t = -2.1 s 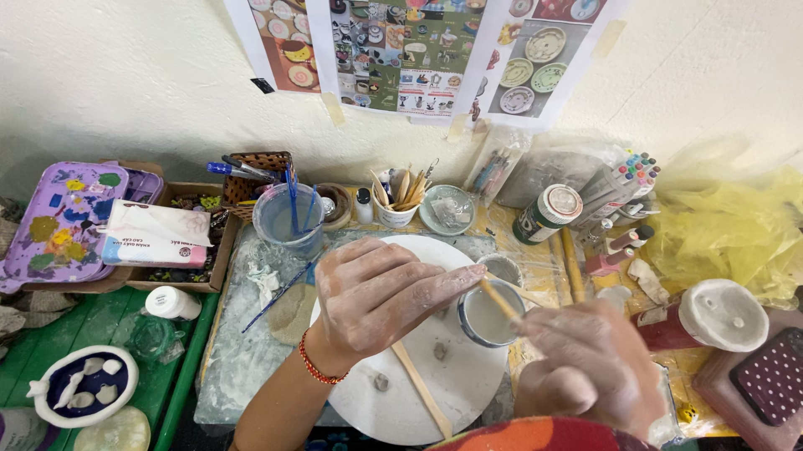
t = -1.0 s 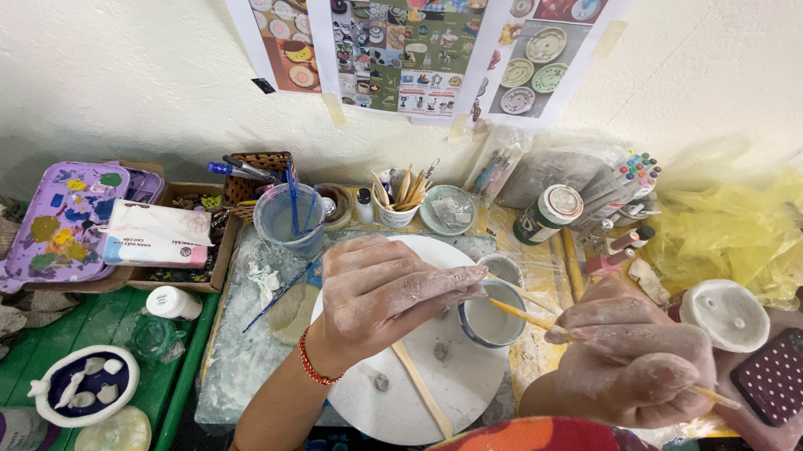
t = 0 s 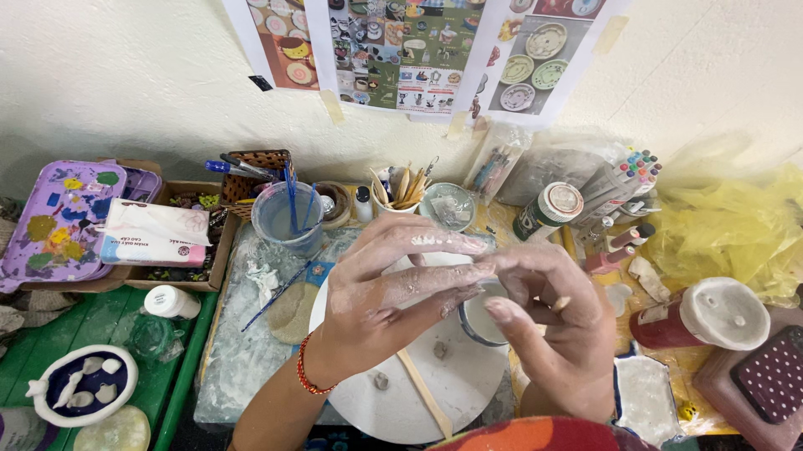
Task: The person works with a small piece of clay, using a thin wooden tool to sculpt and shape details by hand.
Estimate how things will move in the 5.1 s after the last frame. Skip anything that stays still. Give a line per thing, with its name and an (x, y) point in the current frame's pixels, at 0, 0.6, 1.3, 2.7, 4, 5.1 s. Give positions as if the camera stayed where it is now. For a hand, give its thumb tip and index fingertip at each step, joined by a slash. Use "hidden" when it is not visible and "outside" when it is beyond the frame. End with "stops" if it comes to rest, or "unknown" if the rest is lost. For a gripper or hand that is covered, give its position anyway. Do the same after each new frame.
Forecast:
thin wooden sculpting tool: (552, 304) (555, 297) (568, 319) (577, 323) (569, 320) outside
left hand: (470, 301)/(479, 271) (462, 279)/(444, 226) (398, 250)/(475, 262) (455, 292)/(464, 271) (454, 290)/(468, 279) outside/(411, 398)
right hand: (495, 298)/(504, 265) (520, 278)/(508, 280) (494, 314)/(512, 287) (480, 294)/(499, 273) (481, 303)/(493, 275) outside/(450, 441)

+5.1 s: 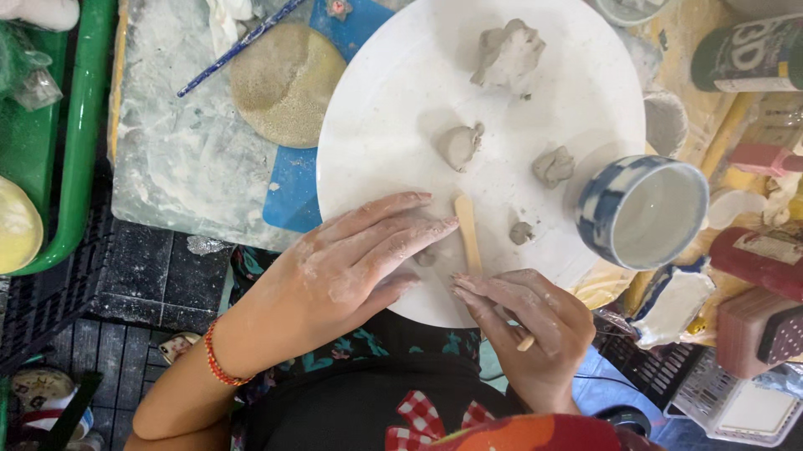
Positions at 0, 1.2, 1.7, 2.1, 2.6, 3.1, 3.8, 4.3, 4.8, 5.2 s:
thin wooden sculpting tool: (537, 333) (496, 341) (497, 344) (496, 345) (526, 360) (522, 378) (472, 358) (466, 355) (517, 366) (490, 350)
small gray clay figure: (425, 257) (399, 301) (406, 306) (407, 306) (397, 297) stops
left hand: (410, 288)/(447, 220) (405, 324)/(414, 259) (401, 315)/(410, 254) (400, 316)/(409, 259) (396, 313)/(406, 258) (390, 320)/(407, 267) (388, 320)/(405, 271) (389, 320)/(402, 272) (389, 314)/(401, 272) (391, 320)/(401, 273)
right hand: (461, 292)/(472, 272) (431, 316)/(440, 295) (434, 319)/(444, 300) (435, 320)/(446, 301) (468, 332)/(470, 314) (483, 370)/(479, 356) (453, 357)/(481, 357) (444, 355)/(471, 352) (504, 373)/(519, 358) (482, 349)/(497, 345)

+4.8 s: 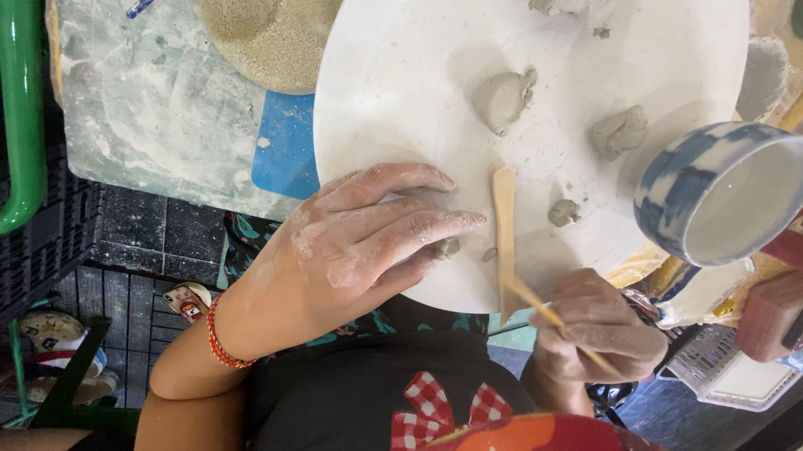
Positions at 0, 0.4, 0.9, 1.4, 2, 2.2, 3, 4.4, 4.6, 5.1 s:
thin wooden sculpting tool: (565, 330) (530, 298) (522, 297) (521, 298) (521, 298) (521, 298) (573, 251) (540, 234) stops
small gray clay figure: (447, 247) (447, 245) (451, 247) (451, 246) (452, 247) (451, 246) (445, 246) (453, 258) (449, 259) (439, 261)
left hand: (435, 258)/(474, 216) (434, 263)/(470, 214) (438, 262)/(475, 215) (433, 261)/(472, 215) (434, 260)/(473, 216) (436, 258)/(472, 215) (431, 259)/(468, 216) (430, 276)/(467, 223) (431, 271)/(468, 221) (438, 265)/(469, 224)
right hand: (548, 334)/(568, 320) (520, 294)/(541, 296) (507, 292)/(538, 301) (508, 291)/(538, 302) (508, 293)/(537, 300) (506, 294)/(538, 302) (581, 283)/(601, 279) (460, 269)/(490, 261) (455, 270)/(484, 258) (461, 277)/(491, 260)

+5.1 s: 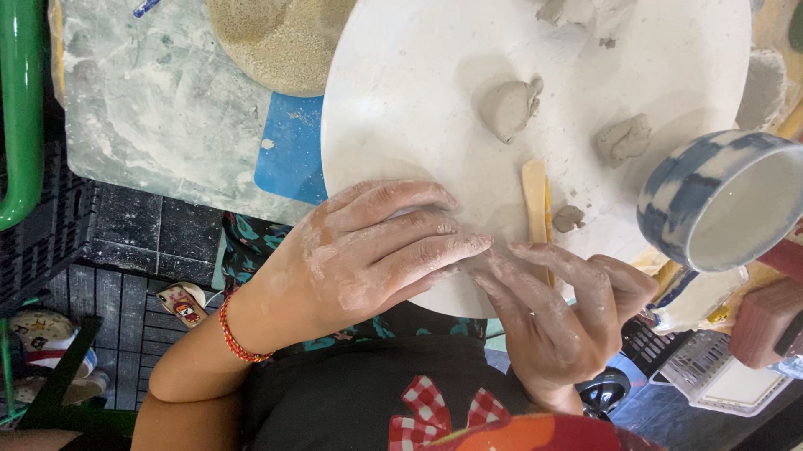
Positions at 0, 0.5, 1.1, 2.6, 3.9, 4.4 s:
small gray clay figure: (449, 268) hidden hidden hidden (417, 254) (434, 254)
left hand: (448, 272)/(481, 232) (451, 269)/(482, 228) (449, 275)/(480, 231) (443, 260)/(487, 223) (378, 271)/(427, 126) (394, 279)/(445, 123)
right hand: (467, 282)/(498, 265) (468, 271)/(490, 268) (473, 272)/(497, 273) (494, 286)/(531, 264) (483, 288)/(512, 273) (488, 281)/(535, 270)

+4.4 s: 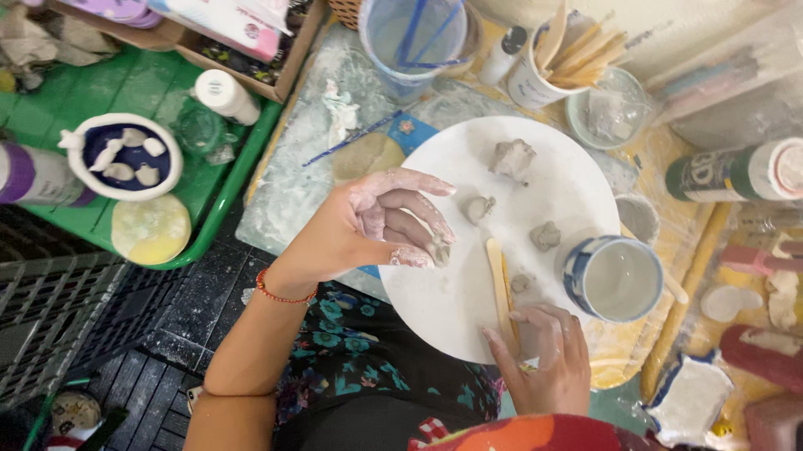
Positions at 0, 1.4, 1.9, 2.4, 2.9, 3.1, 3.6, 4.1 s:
thin wooden sculpting tool: (511, 304) (665, 286) outside outside outside outside outside outside
small gray clay figure: (440, 253) outside (736, 220) (754, 271) (735, 277) (733, 277) (738, 277) (741, 276)
left hand: (419, 265)/(444, 192) (802, 208)/outside (687, 230)/outside (678, 284)/outside (666, 287)/outside (667, 288)/outside (677, 289)/outside (678, 288)/outside
right hand: (491, 332)/(522, 316) (655, 296)/(666, 285) outside outside outside outside outside outside

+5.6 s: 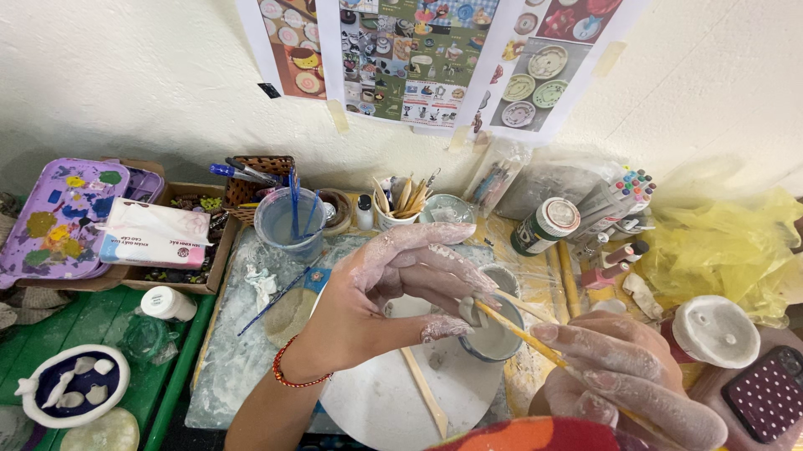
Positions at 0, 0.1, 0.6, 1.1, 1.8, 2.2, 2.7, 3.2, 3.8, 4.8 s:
thin wooden sculpting tool: (577, 375) (577, 375) (582, 380) (579, 380) (605, 362) (614, 367) (613, 372) (611, 372) (585, 377) (651, 368)
right hand: (584, 391)/(590, 358) (579, 393)/(581, 361) (593, 404)/(588, 367) (578, 404)/(596, 368) (612, 384)/(619, 365) (630, 386)/(627, 360) (634, 391)/(629, 368) (628, 391)/(627, 369) (596, 398)/(601, 357) (704, 400)/(705, 370)

